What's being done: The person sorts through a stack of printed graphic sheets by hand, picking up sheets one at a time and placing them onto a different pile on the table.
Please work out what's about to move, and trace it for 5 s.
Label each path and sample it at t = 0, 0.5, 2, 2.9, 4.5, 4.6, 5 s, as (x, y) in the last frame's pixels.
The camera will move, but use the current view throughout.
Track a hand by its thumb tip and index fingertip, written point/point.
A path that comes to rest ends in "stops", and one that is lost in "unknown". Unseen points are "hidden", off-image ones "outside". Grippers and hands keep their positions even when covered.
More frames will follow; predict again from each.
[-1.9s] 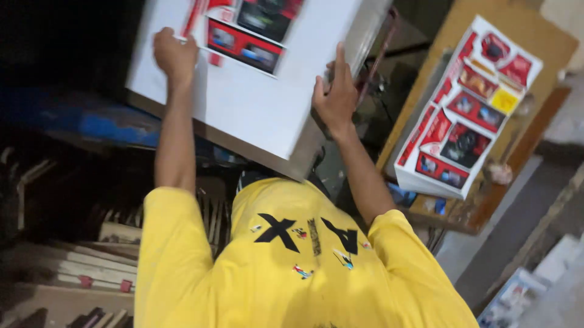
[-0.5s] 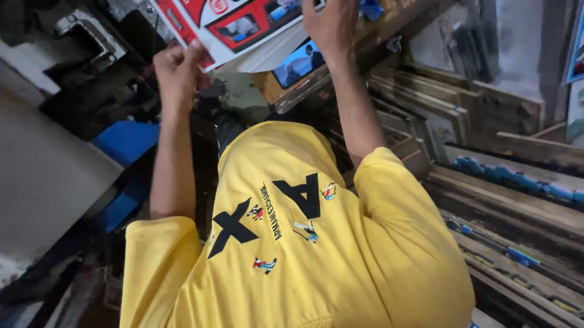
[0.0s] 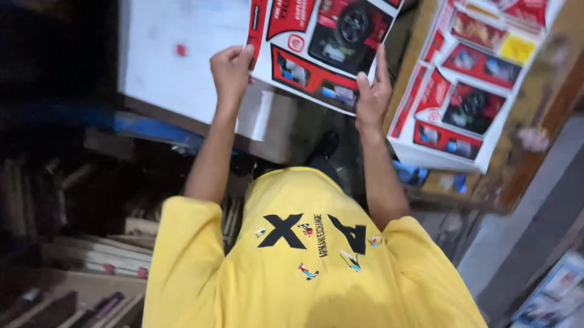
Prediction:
red printed sticker sheet: (324, 38) (227, 17) hidden hidden hidden hidden hidden
red printed sticker sheet: (474, 77) (474, 77) (407, 114) (269, 15) hidden hidden hidden
red printed sticker sheet: hidden hidden hidden (474, 42) (452, 107) (473, 106) (366, 13)
left hand: (252, 46)/(256, 56) (177, 26)/(162, 23) (377, 88)/(376, 94) (204, 22)/(196, 26) (381, 85)/(371, 97) (396, 77)/(391, 87) (292, 15)/(295, 25)
right hand: (358, 75)/(377, 48) (285, 37)/(287, 10) (411, 113)/(415, 113) (308, 37)/(308, 17) unknown

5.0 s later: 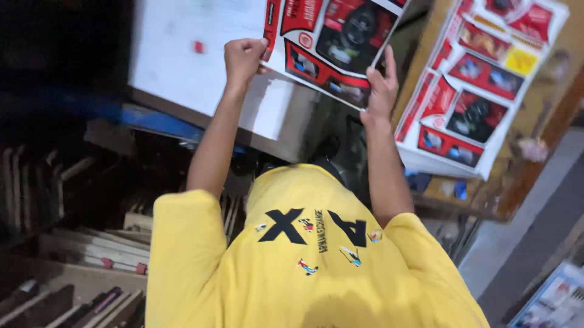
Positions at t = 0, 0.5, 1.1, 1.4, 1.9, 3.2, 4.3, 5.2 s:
red printed sticker sheet: (336, 38) outside hidden hidden hidden hidden hidden hidden
red printed sticker sheet: (479, 82) (479, 82) (479, 82) (479, 82) (427, 103) outside hidden hidden
red printed sticker sheet: hidden hidden hidden hidden hidden (487, 54) outside outside
left hand: (265, 37)/(269, 47) (197, 10)/(188, 12) (350, 103)/(349, 106) (364, 103)/(357, 105) (371, 86)/(361, 96) (159, 38)/(152, 33) (400, 44)/(400, 28) (214, 1)/(212, 10)
right hand: (371, 68)/(386, 43) (298, 15)/outside (367, 155)/(370, 148) (415, 155)/(414, 155) (446, 115)/(459, 113) (368, 63)/(376, 41) (438, 59)/(455, 38) (310, 26)/(319, 0)

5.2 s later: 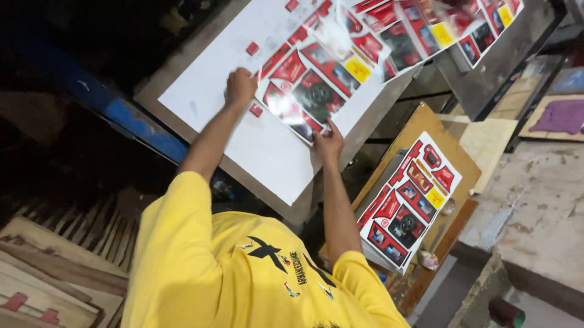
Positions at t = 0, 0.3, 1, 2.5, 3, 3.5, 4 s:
red printed sticker sheet: (315, 73) (303, 60) hidden hidden hidden hidden hidden
red printed sticker sheet: (411, 200) (411, 200) (411, 200) (345, 122) (275, 88) hidden hidden
red printed sticker sheet: hidden hidden hidden (463, 236) (463, 236) (463, 236) (426, 256)
left hand: (258, 75)/(252, 79) (236, 72)/(220, 70) (392, 297)/(395, 296) (294, 97)/(287, 99) (241, 104)/(243, 100) (365, 227)/(364, 223) (366, 216)/(361, 214)
right hand: (314, 131)/(327, 118) (313, 133)/(325, 119) (333, 252)/(337, 245) (354, 149)/(370, 140) (350, 197)/(358, 185) (374, 274)/(391, 272) (377, 274)/(395, 268)

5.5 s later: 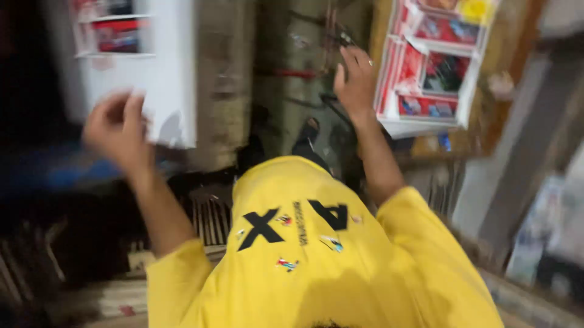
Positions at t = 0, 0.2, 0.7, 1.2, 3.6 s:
red printed sticker sheet: (433, 55) (433, 55) (417, 85) (419, 88) hidden
left hand: (137, 95)/(132, 97) (279, 130)/(281, 133) (346, 115)/(346, 121) (355, 73)/(354, 68) (379, 57)/(380, 49)
right hand: (341, 68)/(343, 48) (369, 103)/(393, 81) (357, 102)/(363, 91) unknown

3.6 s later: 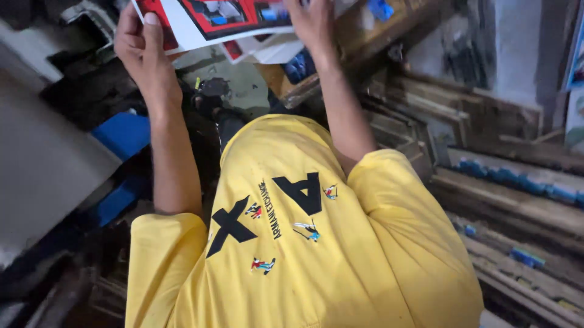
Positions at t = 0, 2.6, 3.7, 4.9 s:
left hand: (154, 15)/outside outside outside outside

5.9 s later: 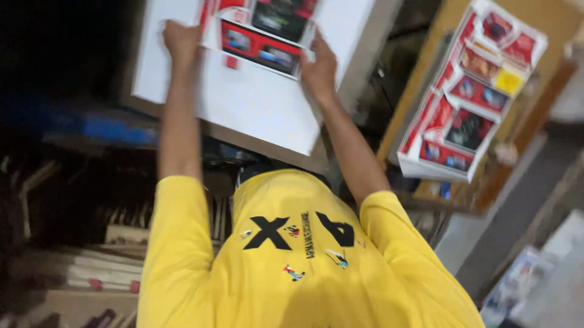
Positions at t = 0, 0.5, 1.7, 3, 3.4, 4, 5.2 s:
red printed sticker sheet: (474, 91) (474, 91) (407, 137) hidden hidden hidden hidden
red printed sticker sheet: hidden hidden hidden (377, 129) (372, 126) (411, 131) (234, 8)
left hand: (196, 21)/(182, 19) (392, 322)/(446, 324) (363, 115)/(353, 117) (362, 119)/(355, 120) (354, 115)/(345, 122) (398, 101)/(393, 99) (251, 50)/(255, 50)
right hand: (304, 54)/(318, 24) (314, 167)/(316, 149) (404, 145)/(416, 139) unknown

